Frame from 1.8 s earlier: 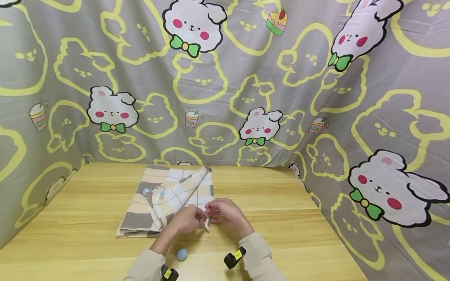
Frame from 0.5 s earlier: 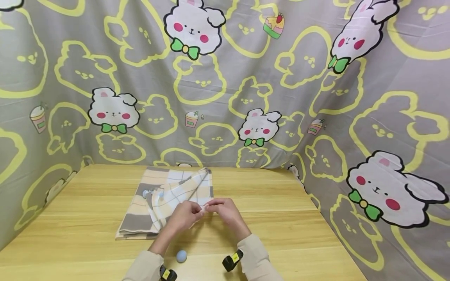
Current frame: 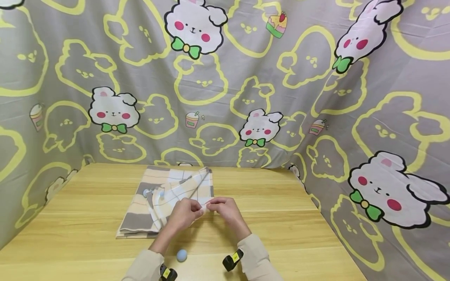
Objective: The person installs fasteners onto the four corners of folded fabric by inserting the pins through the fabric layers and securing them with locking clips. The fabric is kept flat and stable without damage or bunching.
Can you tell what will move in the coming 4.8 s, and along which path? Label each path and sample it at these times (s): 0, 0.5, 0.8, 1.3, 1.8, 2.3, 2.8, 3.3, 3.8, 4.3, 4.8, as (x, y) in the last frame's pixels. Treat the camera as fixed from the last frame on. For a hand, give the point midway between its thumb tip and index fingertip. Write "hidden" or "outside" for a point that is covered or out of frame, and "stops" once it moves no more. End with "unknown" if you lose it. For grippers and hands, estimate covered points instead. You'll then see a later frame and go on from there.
small white pin: (206, 205) (213, 201) (227, 200) hidden hidden hidden hidden hidden hidden hidden hidden
right hand: (206, 206) (213, 202) (223, 203) (232, 217) (230, 214) (211, 213) (206, 212) (203, 213) (203, 213) (207, 212) (205, 208)

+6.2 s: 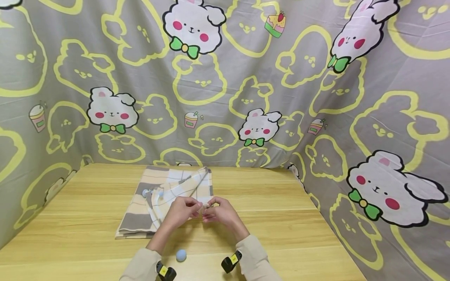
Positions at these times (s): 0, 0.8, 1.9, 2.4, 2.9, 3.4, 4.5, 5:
left hand: (201, 208) (202, 210) (202, 212) (203, 213) (204, 214) (202, 211) (196, 223) (185, 254)

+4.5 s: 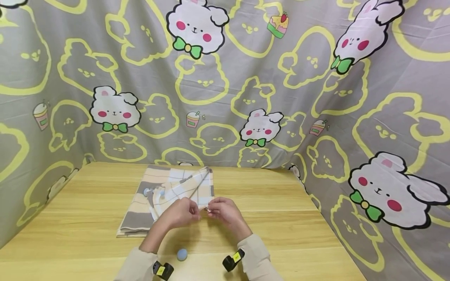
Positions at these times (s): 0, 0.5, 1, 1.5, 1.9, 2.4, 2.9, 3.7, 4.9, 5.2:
round light blue fastener: (182, 254) (182, 254) (181, 255) (195, 210) (199, 201) (197, 201) (197, 200) (201, 200) (203, 199) (205, 202)
left hand: (198, 223) (186, 253) (183, 256) (199, 221) (202, 202) (201, 202) (199, 199) (202, 201) stops

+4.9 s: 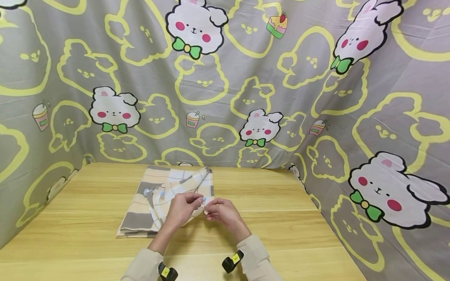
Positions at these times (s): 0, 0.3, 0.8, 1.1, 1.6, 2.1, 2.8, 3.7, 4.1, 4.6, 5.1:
round light blue fastener: (202, 200) (205, 202) (206, 205) (206, 206) (207, 206) (208, 205) (207, 207) (211, 223) stops
left hand: (203, 200) (203, 201) (205, 203) (205, 203) (206, 205) (205, 212) (204, 216) (204, 222) (184, 194) (158, 187) (153, 193)
right hand: (205, 209) (205, 208) (205, 203) (205, 204) (206, 205) (207, 204) (206, 206) (208, 219) (210, 211) (214, 204) (216, 196)

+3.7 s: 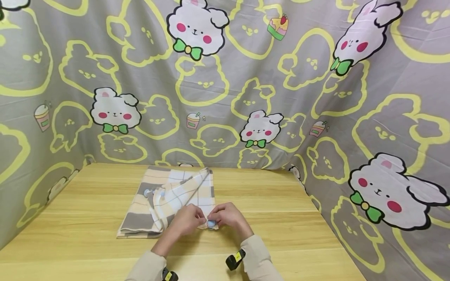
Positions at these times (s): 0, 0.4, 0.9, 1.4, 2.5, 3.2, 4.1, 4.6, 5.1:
round light blue fastener: (162, 192) (162, 192) (160, 191) (159, 190) (160, 192) (164, 191) (182, 188) (210, 206) (209, 209)
left hand: (204, 223) (184, 195) (159, 187) (154, 193) (152, 199) (155, 199) (176, 194) (207, 216) (210, 219)
right hand: (208, 219) (210, 212) (214, 205) (217, 196) (219, 196) (219, 197) (219, 196) (220, 196) (218, 200)

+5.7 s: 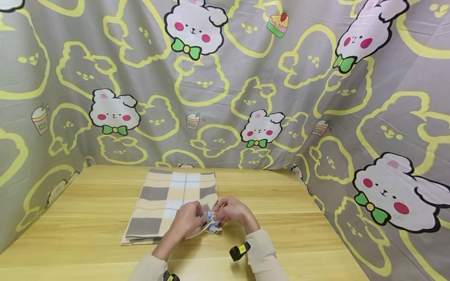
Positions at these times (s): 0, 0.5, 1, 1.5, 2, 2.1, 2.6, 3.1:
round light blue fastener: (212, 229) (214, 225) (215, 222) (216, 219) (216, 219) (217, 219) (218, 221) (222, 229)
left hand: (204, 219) (207, 218) (212, 227) (207, 214) (205, 215) (206, 217) (211, 220) (219, 223)
right hand: (215, 218) (217, 220) (220, 224) (219, 226) (219, 226) (219, 226) (220, 226) (225, 217)

